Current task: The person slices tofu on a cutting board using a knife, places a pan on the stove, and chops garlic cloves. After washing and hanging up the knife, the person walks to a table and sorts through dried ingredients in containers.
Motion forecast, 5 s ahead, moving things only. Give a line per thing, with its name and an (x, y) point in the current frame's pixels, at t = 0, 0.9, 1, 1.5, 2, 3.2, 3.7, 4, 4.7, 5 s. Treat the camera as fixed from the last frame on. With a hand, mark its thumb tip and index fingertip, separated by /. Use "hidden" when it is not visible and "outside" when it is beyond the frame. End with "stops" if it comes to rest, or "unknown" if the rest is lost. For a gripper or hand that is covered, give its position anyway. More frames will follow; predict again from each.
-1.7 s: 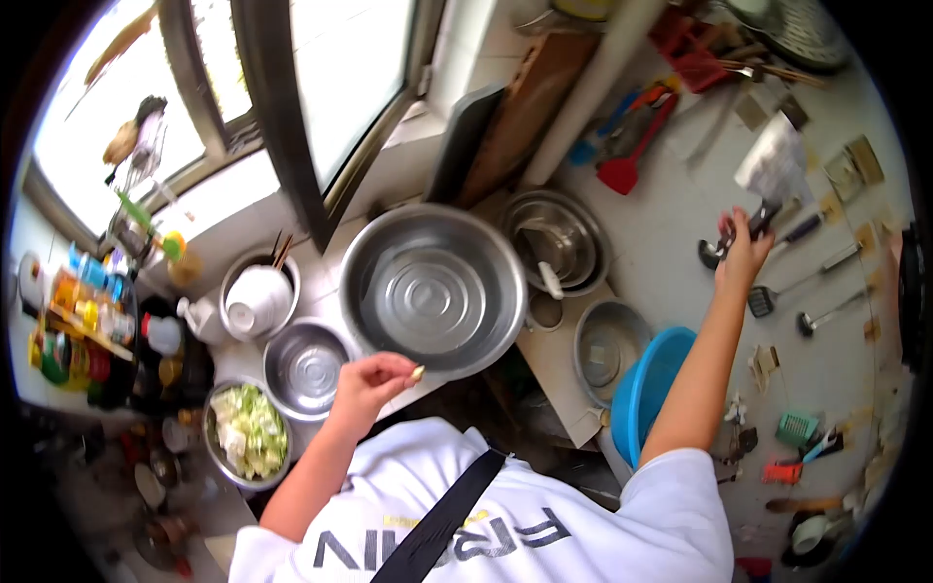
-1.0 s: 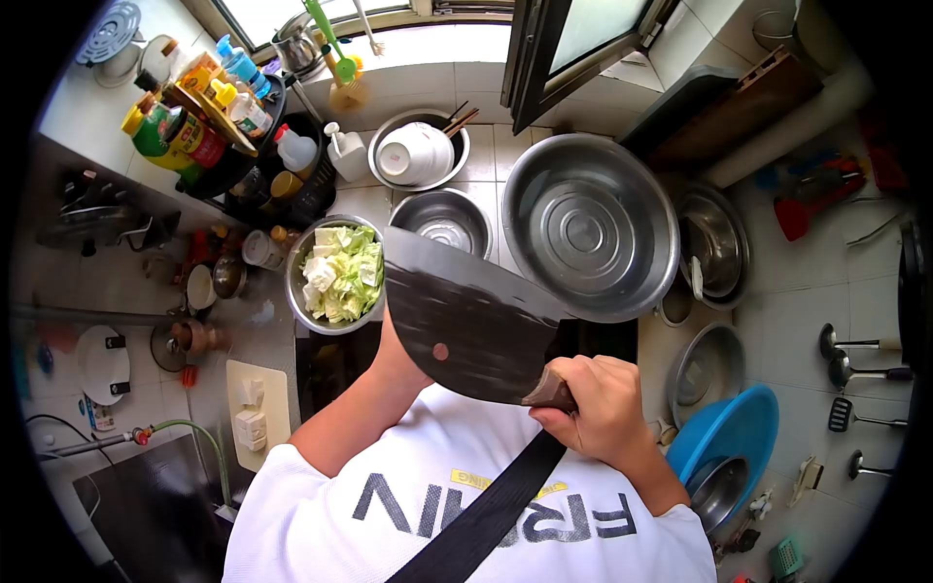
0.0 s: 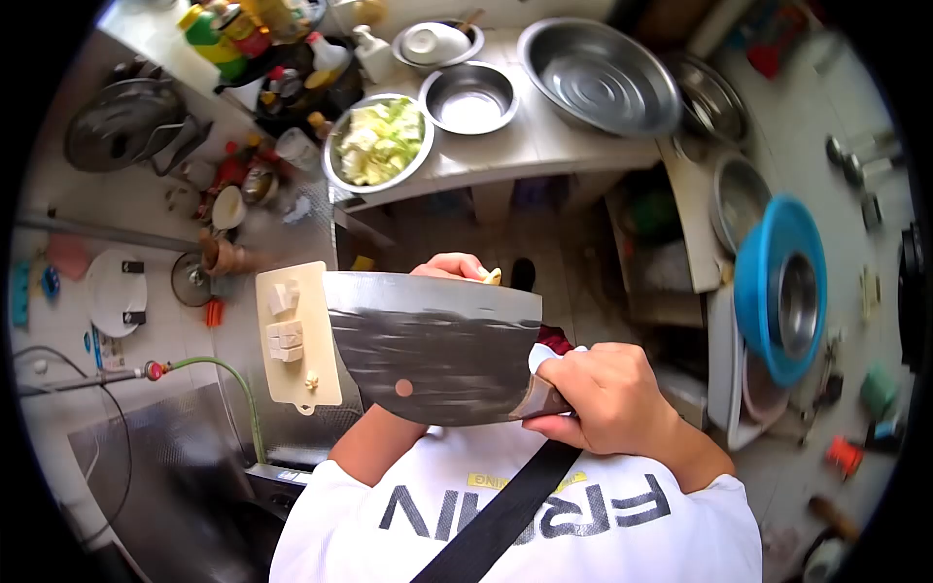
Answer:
dark steel cleaver: (434, 347) (716, 575) outside outside (748, 577) (341, 371) (309, 344) (309, 355) (310, 357) (298, 375)
peeled garlic clove: (493, 275) (737, 574) outside outside (736, 568) (332, 403) (317, 388) hidden hidden hidden
left hand: (479, 313)/(474, 294) (731, 578)/(732, 570) outside/(733, 580) outside (737, 565)/(740, 564) (331, 405)/(331, 405) (318, 389)/(319, 389) (316, 391)/(308, 394) (310, 386)/(297, 389) (320, 381)/(308, 387)
right hand: (524, 428)/(547, 378) outside outside outside outside (371, 393)/(384, 386) (332, 333)/(340, 315) (327, 340)/(334, 323) (327, 346)/(334, 331) (310, 363)/(319, 348)

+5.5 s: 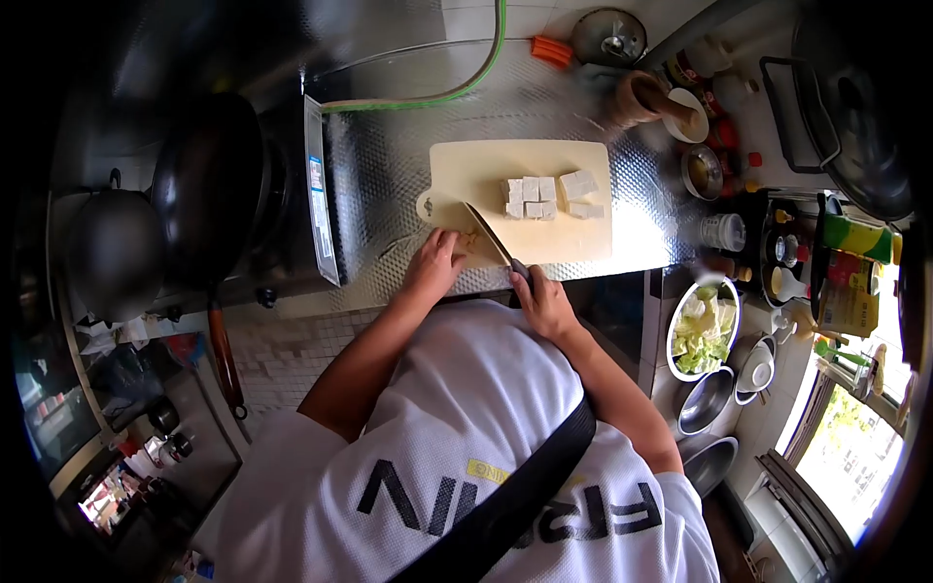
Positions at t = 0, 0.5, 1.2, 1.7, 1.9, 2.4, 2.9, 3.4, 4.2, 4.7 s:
dark steel cleaver: (490, 238) (500, 235) (495, 227) (487, 230) (485, 227) (480, 218) (471, 224) (464, 227) (464, 224) (463, 218)
left hand: (462, 259)/(458, 235) (467, 241)/(466, 222) (476, 241)/(472, 222) (478, 236)/(474, 224) (478, 236)/(475, 223) (478, 241)/(473, 221) (468, 244)/(465, 227) (462, 241)/(461, 235) stops
right hand: (516, 277)/(527, 281) (521, 277)/(530, 280) (519, 271)/(532, 278) (509, 273)/(525, 278) (510, 269)/(526, 276) (501, 258)/(517, 263) (497, 261)/(512, 268) (493, 266)/(508, 273) (492, 263)/(509, 269) (492, 257)/(506, 263)

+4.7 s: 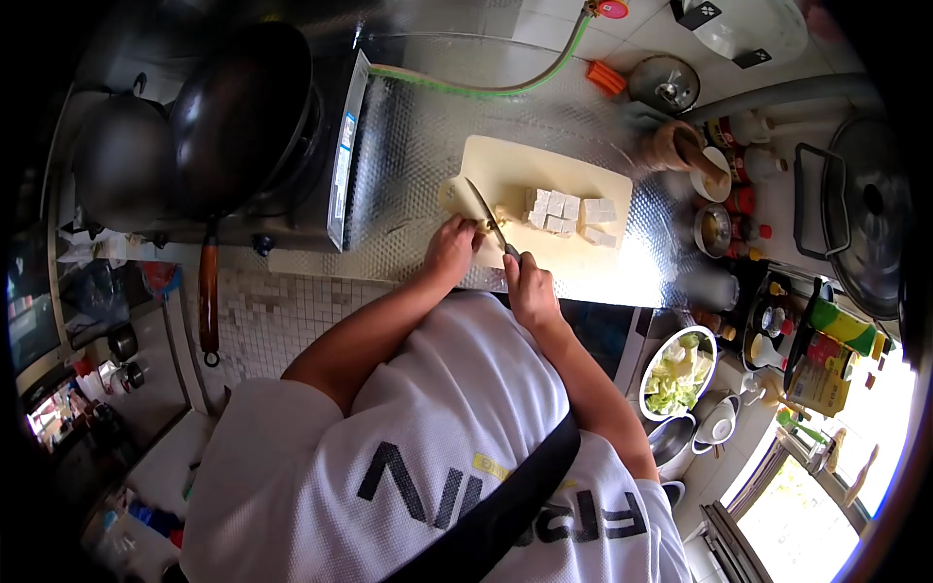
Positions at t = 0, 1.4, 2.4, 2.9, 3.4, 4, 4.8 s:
dark steel cleaver: (487, 214) (512, 209) (486, 217) (493, 208) (498, 208) (489, 207) (491, 217)
left hand: (479, 235)/(476, 228) (492, 234)/(502, 207) (482, 223)/(482, 223) (477, 219)/(478, 217) (486, 220)/(480, 216) (478, 216)/(479, 211) (478, 234)/(472, 231)
right hand: (506, 259)/(517, 269) (525, 256)/(534, 269) (502, 259)/(519, 267) (511, 254)/(523, 263) (511, 251)/(525, 261) (509, 248)/(520, 261) (512, 259)/(522, 271)

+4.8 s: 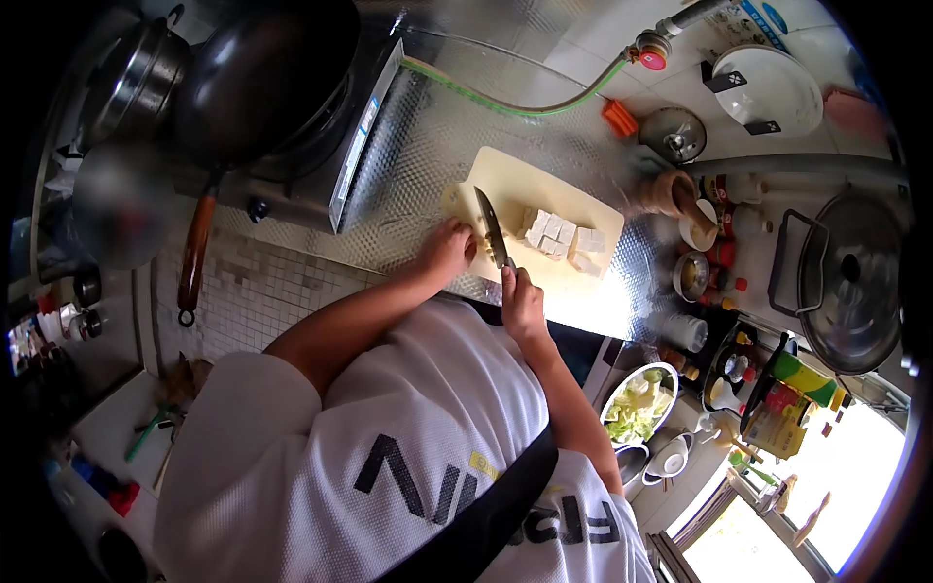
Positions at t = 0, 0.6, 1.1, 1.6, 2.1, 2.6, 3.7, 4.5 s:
dark steel cleaver: (491, 227) (479, 229) (481, 223) (491, 235) (484, 257) (486, 257) (482, 258) (509, 238)
small heap of garlic pieces: (487, 245) (489, 233) (497, 230) (498, 235) (498, 235) (506, 239) (500, 231) (487, 235)
left hand: (473, 242)/(468, 238) (475, 240)/(467, 235) (481, 243)/(478, 237) (451, 215)/(446, 214) (488, 221)/(488, 220) (503, 243)/(496, 228) (487, 232)/(477, 214) (473, 173)/(474, 169)
right hand: (505, 271)/(511, 284) (501, 272)/(510, 282) (502, 272)/(510, 264) (504, 277)/(522, 283) (488, 285)/(508, 284) (483, 283)/(505, 278) (488, 291)/(513, 280) (527, 285)/(522, 301)

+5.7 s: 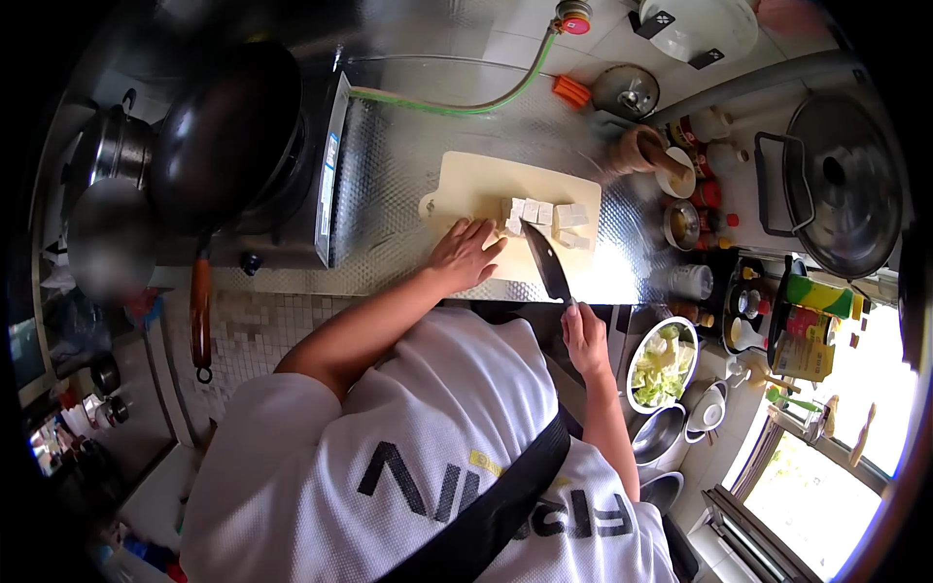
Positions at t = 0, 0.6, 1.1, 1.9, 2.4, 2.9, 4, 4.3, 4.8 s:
dark steel cleaver: (547, 264) (544, 285) (520, 280) (553, 283) (706, 432) (655, 570) (673, 555) (676, 580) outside
small heap of garlic pieces: (493, 233) hidden hidden (471, 235) (471, 235) (471, 235) hidden hidden hidden
left hand: (492, 266)/(502, 238) (480, 247)/(487, 228) (472, 250)/(491, 230) (448, 238)/(446, 235) (581, 339)/(620, 319) (615, 474)/(632, 473) (648, 498)/(655, 499) (652, 513)/(659, 514) (636, 535)/(642, 537)
right hand: (573, 304)/(569, 325) (553, 325)/(561, 336) (531, 314)/(543, 323) (576, 321)/(549, 343) (625, 429)/(620, 428) (623, 547)/(621, 554) (634, 541)/(630, 542) (640, 567)/(637, 568) outside

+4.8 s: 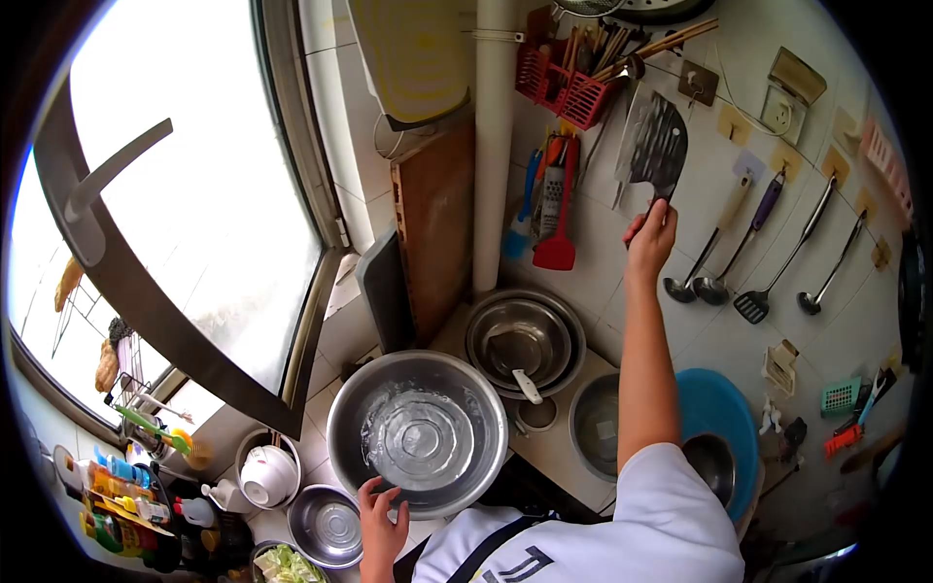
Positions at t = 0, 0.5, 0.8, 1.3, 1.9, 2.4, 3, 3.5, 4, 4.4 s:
dark steel cleaver: (656, 146) (714, 146) (712, 153) (721, 161) hidden hidden hidden hidden hidden hidden
left hand: (405, 507)/(399, 493) (446, 489)/(444, 472) (444, 499)/(445, 483) (517, 554)/(523, 544) outside outside unknown
right hand: (662, 200)/(646, 204) (714, 188)/(699, 198) (673, 227)/(678, 244) (551, 566)/(555, 552) outside unknown

